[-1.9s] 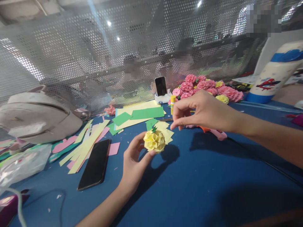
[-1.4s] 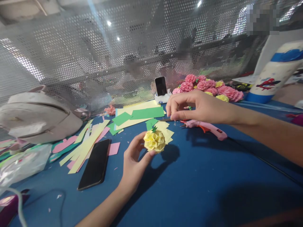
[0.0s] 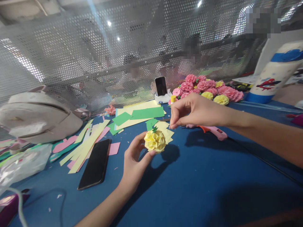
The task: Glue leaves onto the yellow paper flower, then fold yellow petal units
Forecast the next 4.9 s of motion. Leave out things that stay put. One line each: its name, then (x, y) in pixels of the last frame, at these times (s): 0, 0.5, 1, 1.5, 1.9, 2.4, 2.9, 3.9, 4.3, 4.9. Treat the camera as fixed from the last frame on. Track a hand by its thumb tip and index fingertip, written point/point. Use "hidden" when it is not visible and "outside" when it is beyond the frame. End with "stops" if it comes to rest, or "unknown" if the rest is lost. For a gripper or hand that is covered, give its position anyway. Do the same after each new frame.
right hand: (171, 126)/(175, 126) (171, 122)/(164, 127) (171, 130)/(170, 128) (169, 128)/(173, 124) (169, 128)/(179, 123) (168, 129)/(178, 122) (168, 126)/(169, 125) (168, 134)/(175, 127) (169, 134)/(175, 130) (169, 133)/(170, 128)

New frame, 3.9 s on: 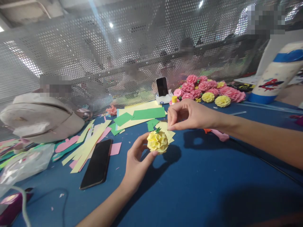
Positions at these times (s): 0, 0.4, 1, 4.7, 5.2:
yellow paper flower: (158, 142) (158, 142) (158, 142) (207, 100) (207, 100)
left hand: (157, 149)/(153, 135) (158, 148)/(153, 135) (157, 149)/(153, 135) (220, 99)/(225, 92) (164, 78)/(169, 63)

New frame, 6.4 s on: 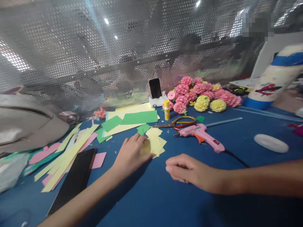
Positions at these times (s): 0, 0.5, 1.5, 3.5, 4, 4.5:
small yellow paper square: (146, 148) (151, 150) (155, 156) (152, 166) (152, 166) (156, 174)
left hand: (151, 151)/(147, 143) (146, 144)/(148, 148) (155, 163)/(155, 163) (152, 170)/(153, 163) (152, 167)/(153, 162) (154, 169)/(157, 168)
right hand: (163, 170)/(182, 178) (165, 144)/(165, 151) (160, 161)/(162, 159) unknown

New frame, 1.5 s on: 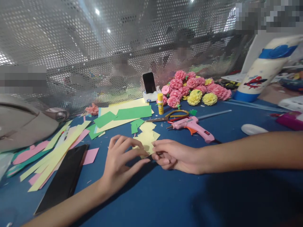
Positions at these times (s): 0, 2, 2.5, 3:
small yellow paper square: (147, 149) (145, 159) (145, 158) (149, 166)
left hand: (148, 155)/(147, 155) (145, 162)/(146, 156) (145, 160)/(146, 155) (147, 161)/(149, 160)

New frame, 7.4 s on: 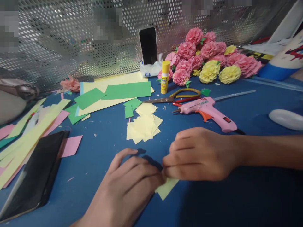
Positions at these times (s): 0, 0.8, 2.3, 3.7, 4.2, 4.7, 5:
small yellow paper square: (167, 185) (167, 182) (167, 184) (163, 177) (165, 182) (164, 180) (169, 185)
left hand: (159, 182)/(168, 185) (157, 195)/(168, 192) (161, 179)/(160, 178) (154, 170)/(156, 180) (150, 179)/(163, 182) (151, 188)/(155, 183) (162, 174)/(162, 174)
right hand: (176, 172)/(169, 172) (181, 180)/(171, 176) (176, 175)/(176, 177) (170, 166)/(161, 161) (177, 179)/(172, 179) (179, 192)/(182, 176) (167, 176)/(174, 177)

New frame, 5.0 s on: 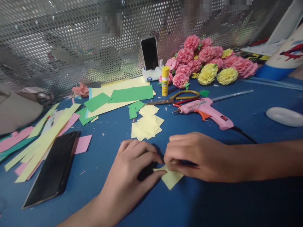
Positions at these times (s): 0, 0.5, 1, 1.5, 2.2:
small yellow paper square: (169, 175) (165, 171) (163, 172) stops
left hand: (163, 167)/(163, 167) (158, 168)/(159, 169) (152, 164)/(158, 169) (153, 179)/(161, 178) (156, 175)/(160, 179)
right hand: (168, 167)/(174, 169) (173, 162)/(175, 164) (172, 161)/(171, 165) (175, 172)/(167, 172) (179, 173)/(166, 174)

